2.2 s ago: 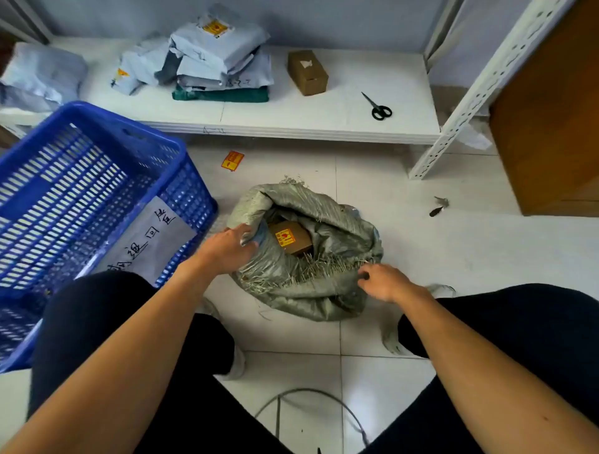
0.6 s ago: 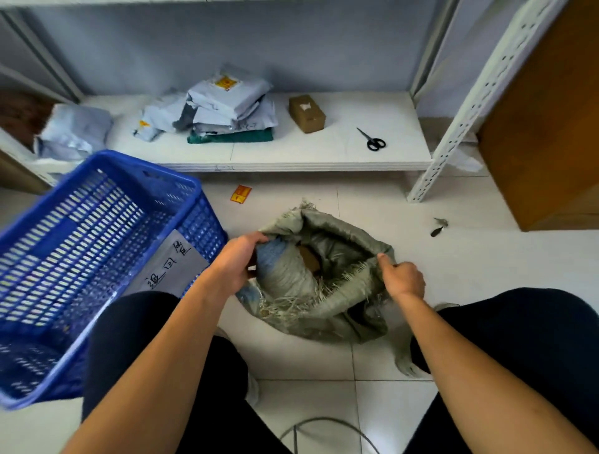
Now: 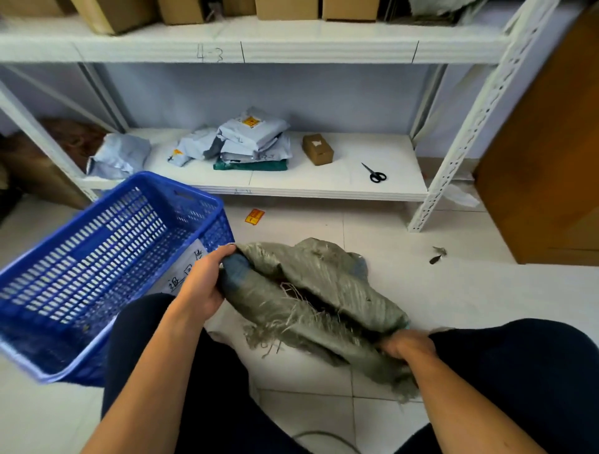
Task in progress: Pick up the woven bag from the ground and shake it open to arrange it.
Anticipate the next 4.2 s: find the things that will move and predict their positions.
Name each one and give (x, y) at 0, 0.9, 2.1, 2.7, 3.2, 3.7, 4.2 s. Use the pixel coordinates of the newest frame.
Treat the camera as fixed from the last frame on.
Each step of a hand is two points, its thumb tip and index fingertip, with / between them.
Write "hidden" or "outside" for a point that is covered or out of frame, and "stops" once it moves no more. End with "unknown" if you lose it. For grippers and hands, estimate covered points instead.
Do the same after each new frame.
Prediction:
green woven bag: (316, 307) (314, 290) (305, 258) (309, 247) (323, 226) (327, 242) (325, 289)
left hand: (236, 246)/(243, 250) (255, 207)/(261, 188) (152, 155)/(158, 160) (163, 140)/(179, 136) (172, 93)/(179, 89) (148, 150)/(144, 155) (190, 198)/(178, 221)
right hand: (371, 339)/(397, 342) (391, 294)/(391, 304) (447, 256)/(434, 257) (442, 208)/(424, 213) (459, 147)/(461, 151) (488, 159)/(485, 168) (492, 153)/(492, 153)

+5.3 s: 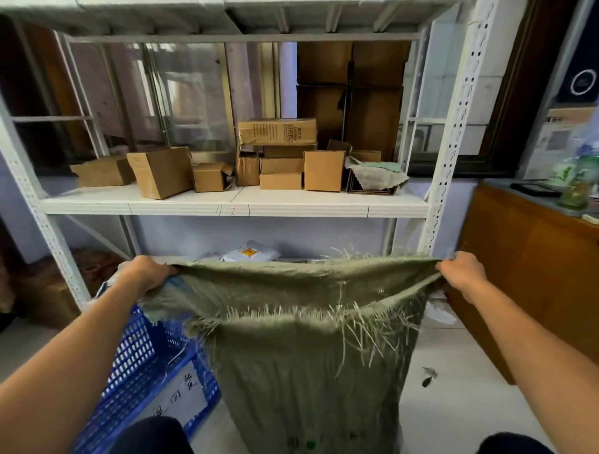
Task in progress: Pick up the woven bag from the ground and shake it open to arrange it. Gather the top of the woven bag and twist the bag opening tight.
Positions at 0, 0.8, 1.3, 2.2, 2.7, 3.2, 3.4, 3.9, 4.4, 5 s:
green woven bag: (304, 354) (310, 358) (311, 365) (307, 371) (299, 368) (310, 367) (313, 367) (303, 362) (302, 358) (310, 363)
left hand: (179, 264)/(154, 280) (142, 268)/(135, 272) (154, 277)/(179, 293) (191, 312)/(200, 317) (168, 321)/(184, 317) (192, 338)/(183, 331) (183, 327)/(166, 334) (170, 293)/(184, 286) (199, 307)/(194, 303) (209, 294)/(207, 293)
right hand: (440, 265)/(444, 270) (444, 271)/(428, 261) (427, 272)/(423, 275) (439, 269)/(434, 269) (439, 274)/(432, 269) (412, 276)/(417, 270) (413, 272)/(424, 268) (406, 260)/(408, 270) (394, 277)/(394, 271) (394, 265)/(402, 277)

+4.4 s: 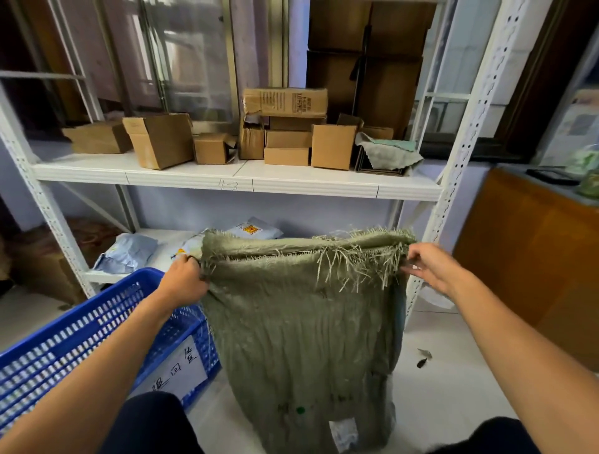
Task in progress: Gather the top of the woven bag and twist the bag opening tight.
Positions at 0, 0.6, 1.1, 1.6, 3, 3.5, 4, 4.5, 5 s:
green woven bag: (307, 339) (315, 344) (321, 346) (317, 345) (313, 352) (315, 356) (314, 359) (308, 361) (309, 366)
left hand: (201, 283)/(195, 279) (212, 270)/(209, 269) (217, 262)/(234, 267) (229, 269)/(239, 267) (239, 272)/(246, 271) (238, 273)/(236, 264) (247, 271)/(258, 273) (253, 279)/(266, 267) (260, 279)/(254, 273)
right hand: (407, 260)/(407, 255) (407, 248)/(415, 261) (417, 253)/(413, 258) (405, 261)/(404, 263) (388, 275)/(384, 268) (377, 281)/(379, 264) (375, 272)/(365, 273) (361, 280)/(359, 281) (368, 275)/(360, 264)

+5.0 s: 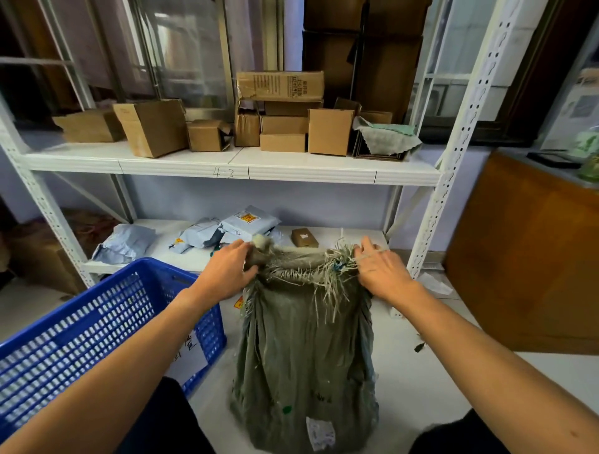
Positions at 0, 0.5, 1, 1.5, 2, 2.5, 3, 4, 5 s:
green woven bag: (305, 351) (303, 356) (300, 362) (299, 367) (298, 374) (301, 380) (302, 388) (294, 390) (306, 391)
left hand: (256, 266)/(249, 261) (259, 268)/(261, 270) (274, 271)/(281, 264) (280, 279)/(276, 268) (286, 268)/(287, 273) (294, 281)/(289, 283) (314, 296)/(308, 296) (316, 264)/(314, 272) (321, 341)/(324, 328)
right hand: (365, 261)/(356, 250) (347, 275)/(338, 286) (332, 280)/(332, 278) (323, 276)/(330, 264) (306, 280)/(307, 277) (320, 272)/(329, 272) (313, 279)/(318, 287) (294, 315)/(298, 318) (280, 309)/(284, 315)

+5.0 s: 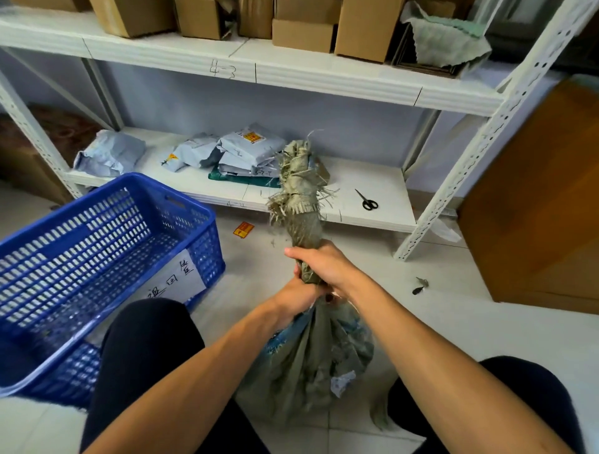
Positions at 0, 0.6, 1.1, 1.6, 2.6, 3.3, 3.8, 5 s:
green woven bag: (309, 339) (305, 332) (298, 319) (309, 328) (310, 331) (321, 339) (304, 329) (315, 255)
left hand: (330, 288)/(335, 276) (322, 253)/(331, 278) (298, 248)/(318, 259) (317, 246)/(336, 251) (286, 264)/(274, 278) (330, 263)/(325, 273) (335, 274)/(303, 290) (327, 222)/(327, 234)
right hand: (286, 251)/(291, 257) (309, 293)/(318, 267) (308, 280)/(312, 261) (301, 286)/(317, 258) (299, 278)/(296, 283) (298, 282)/(298, 288) (313, 283)/(317, 248) (335, 224)/(327, 223)

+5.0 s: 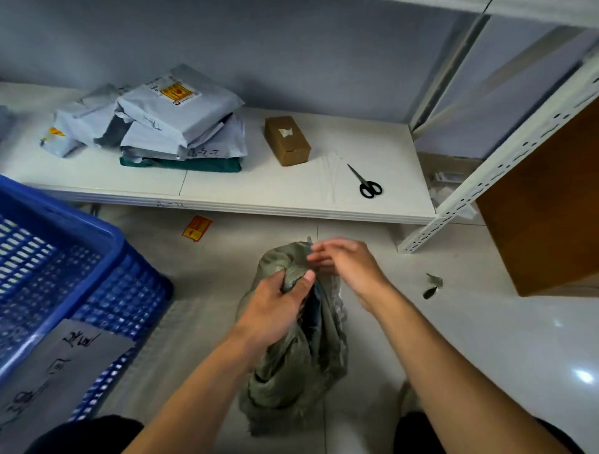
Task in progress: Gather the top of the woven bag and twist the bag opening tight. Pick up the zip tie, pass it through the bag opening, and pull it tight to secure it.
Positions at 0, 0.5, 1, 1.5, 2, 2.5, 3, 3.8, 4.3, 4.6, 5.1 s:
green woven bag: (294, 337) (285, 290) (289, 270) (283, 286) (278, 337) outside outside outside outside outside outside
white zip tie: hidden (332, 180) (332, 180) (329, 188) (342, 228) (316, 411) outside outside outside outside outside
left hand: (312, 268)/(314, 285) (284, 244)/(295, 259) (293, 237)/(303, 251) (289, 246)/(293, 269) (290, 298)/(288, 318) (278, 385)/(281, 394) outside outside outside outside outside
right hand: (326, 255)/(312, 253) (327, 204)/(322, 218) (329, 207)/(324, 215) (332, 211)/(328, 221) (344, 242)/(342, 258) (328, 419)/(315, 437) outside outside outside outside outside

